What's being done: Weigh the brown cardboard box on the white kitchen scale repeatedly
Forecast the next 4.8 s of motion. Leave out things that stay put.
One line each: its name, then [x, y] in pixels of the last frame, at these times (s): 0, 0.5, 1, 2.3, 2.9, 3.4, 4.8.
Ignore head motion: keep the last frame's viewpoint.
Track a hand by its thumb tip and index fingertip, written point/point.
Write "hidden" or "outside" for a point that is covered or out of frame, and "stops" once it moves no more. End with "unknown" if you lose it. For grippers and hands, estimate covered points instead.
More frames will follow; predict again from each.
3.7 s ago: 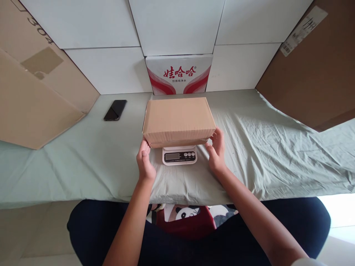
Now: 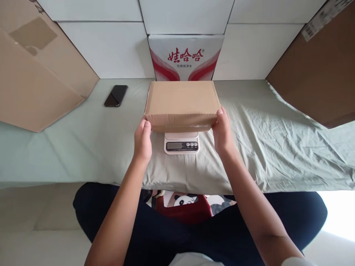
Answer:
small brown cardboard box: [183, 106] [184, 87] [182, 91] [186, 104] [182, 111] [182, 112] [182, 92]
left hand: [145, 118]/[153, 111] [153, 94]/[162, 94] [150, 95]/[156, 92] [152, 131]/[158, 116] [145, 135]/[152, 119] [144, 134]/[151, 118] [147, 95]/[155, 93]
right hand: [220, 109]/[212, 97] [206, 93]/[207, 80] [206, 95]/[210, 85] [208, 126]/[225, 103] [213, 126]/[223, 105] [215, 124]/[217, 106] [206, 97]/[211, 86]

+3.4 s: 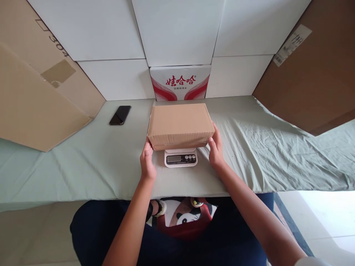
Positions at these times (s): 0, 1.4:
small brown cardboard box: [180, 126] [179, 108]
left hand: [146, 149]/[152, 134] [149, 114]/[155, 111]
right hand: [209, 137]/[209, 121] [200, 114]/[204, 104]

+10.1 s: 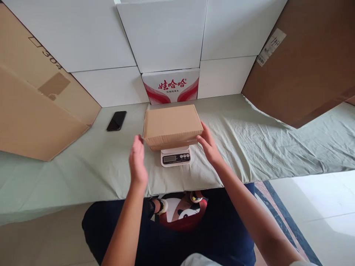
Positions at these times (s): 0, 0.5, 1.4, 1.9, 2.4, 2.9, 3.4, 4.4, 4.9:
small brown cardboard box: [172, 127] [172, 108] [172, 112] [173, 112] [174, 121] [174, 129] [174, 124] [172, 112] [172, 106]
left hand: [138, 142]/[145, 135] [145, 119]/[153, 113] [146, 120]/[150, 115] [148, 120]/[153, 117] [145, 143]/[150, 131] [145, 152]/[149, 138] [142, 142]/[147, 131] [140, 121]/[143, 116] [149, 126]/[150, 117]
right hand: [197, 136]/[200, 121] [187, 119]/[196, 102] [187, 120]/[194, 106] [185, 121]/[193, 107] [191, 139]/[204, 117] [191, 143]/[202, 121] [192, 135]/[202, 114] [194, 118]/[201, 105] [189, 122]/[196, 104]

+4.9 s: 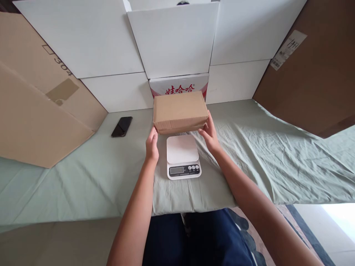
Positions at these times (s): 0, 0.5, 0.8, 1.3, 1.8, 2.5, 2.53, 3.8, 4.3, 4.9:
small brown cardboard box: [180, 112] [178, 131] [180, 132] [181, 132] [180, 133] [182, 125] [182, 122] [180, 117] [182, 132] [182, 134]
left hand: [155, 134]/[156, 124] [149, 164]/[147, 147] [149, 161]/[148, 145] [142, 159]/[142, 143] [146, 159]/[148, 143] [149, 152]/[151, 135] [149, 149]/[151, 132] [154, 129]/[160, 123] [148, 164]/[155, 147] [143, 161]/[148, 143]
right hand: [199, 130]/[206, 110] [201, 153]/[210, 130] [203, 150]/[211, 130] [211, 143]/[219, 126] [207, 143]/[208, 129] [206, 140]/[215, 116] [206, 138]/[215, 113] [196, 129]/[202, 112] [206, 156]/[215, 132] [220, 143]/[227, 126]

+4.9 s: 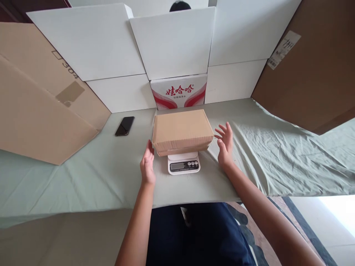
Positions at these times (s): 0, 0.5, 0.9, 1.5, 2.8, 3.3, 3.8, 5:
small brown cardboard box: [182, 132] [180, 119] [176, 118] [178, 117] [178, 117] [178, 118] [178, 118] [179, 133]
left hand: [145, 157]/[150, 141] [151, 142]/[154, 130] [155, 129]/[159, 122] [156, 128]/[159, 123] stops
right hand: [217, 140]/[224, 124] [202, 135]/[212, 112] [194, 127]/[198, 110] [198, 124]/[202, 113] [197, 124]/[200, 113] [197, 124]/[199, 113] [196, 124]/[200, 113] [205, 149]/[210, 130]

